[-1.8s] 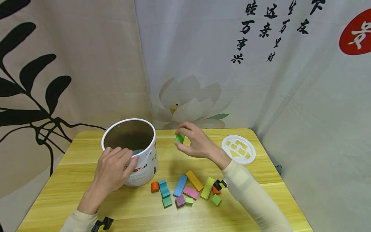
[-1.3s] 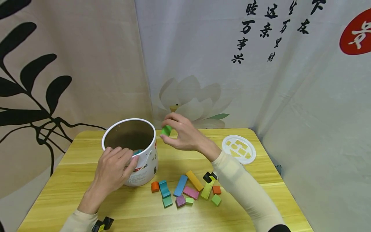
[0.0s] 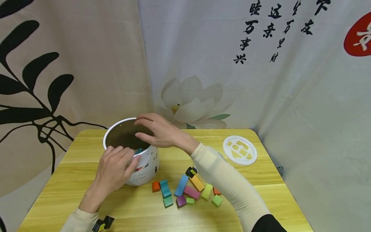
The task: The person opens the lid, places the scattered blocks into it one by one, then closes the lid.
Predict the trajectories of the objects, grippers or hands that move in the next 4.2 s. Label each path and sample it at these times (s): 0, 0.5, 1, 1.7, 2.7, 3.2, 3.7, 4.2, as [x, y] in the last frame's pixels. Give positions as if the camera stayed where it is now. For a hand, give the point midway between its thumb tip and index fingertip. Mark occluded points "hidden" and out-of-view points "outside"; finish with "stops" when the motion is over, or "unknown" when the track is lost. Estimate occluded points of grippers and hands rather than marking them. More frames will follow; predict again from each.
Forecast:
teal arch block: [165, 188] [165, 188] [165, 188] [165, 188] [165, 189] [166, 189] [173, 176] [176, 153]
right hand: [135, 130] [155, 133] [176, 146] [170, 177] [159, 185] [161, 184] [167, 171] [174, 147]

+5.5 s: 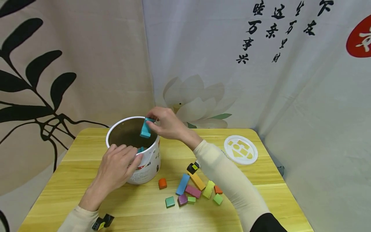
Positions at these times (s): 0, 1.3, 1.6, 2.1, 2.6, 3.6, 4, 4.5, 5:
orange-red rounded block: [162, 184] [162, 184] [162, 184] [162, 184] [162, 184] [162, 184] [169, 184] [170, 184] [175, 182]
right hand: [144, 121] [132, 125] [135, 124] [152, 128] [172, 141] [160, 181] [160, 186] [162, 187] [165, 185]

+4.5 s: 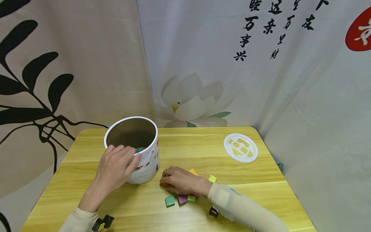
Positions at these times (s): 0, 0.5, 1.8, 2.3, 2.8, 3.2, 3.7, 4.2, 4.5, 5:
orange-red rounded block: [165, 184] [169, 182] [176, 140] [162, 130] [143, 128] [136, 129] hidden hidden hidden hidden
right hand: [161, 186] [164, 185] [169, 142] [154, 132] [136, 130] [130, 132] [127, 132] [132, 133] [141, 134] [165, 143]

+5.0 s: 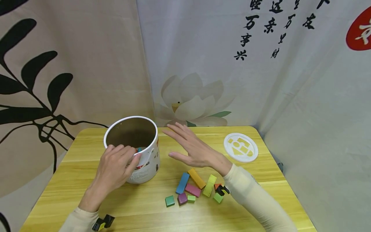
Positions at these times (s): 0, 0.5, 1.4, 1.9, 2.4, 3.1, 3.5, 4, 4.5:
long blue block: [183, 183] [183, 183] [182, 185] [181, 185] [181, 174] [189, 153] [192, 142] [177, 132] [152, 126]
right hand: [165, 143] [175, 161] [179, 187] [179, 185] [179, 175] [187, 155] [188, 144] [174, 134] [150, 127]

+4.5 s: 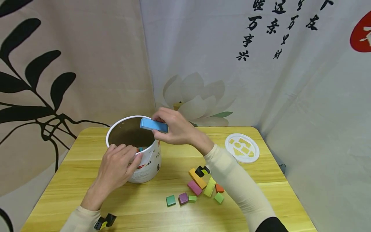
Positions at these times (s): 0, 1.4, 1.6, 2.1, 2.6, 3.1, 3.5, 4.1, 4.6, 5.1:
long yellow-orange block: [197, 179] [197, 179] [197, 179] [197, 179] [197, 179] [197, 179] [197, 179] [195, 176] [196, 177] [198, 170]
right hand: [152, 127] [132, 130] [135, 130] [150, 132] [176, 143] [188, 161] [191, 170] [193, 177] [195, 179] [197, 170]

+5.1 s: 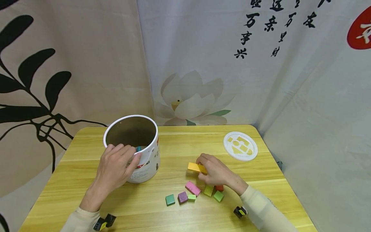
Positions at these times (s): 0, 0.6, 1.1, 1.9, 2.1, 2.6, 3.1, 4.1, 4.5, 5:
long yellow-orange block: [198, 168] [191, 147] [176, 133] [138, 125] [132, 127] [133, 146] hidden hidden hidden hidden
right hand: [196, 169] [189, 148] [174, 134] [138, 127] [132, 128] [126, 129] [128, 129] [171, 142] [189, 156] [198, 180]

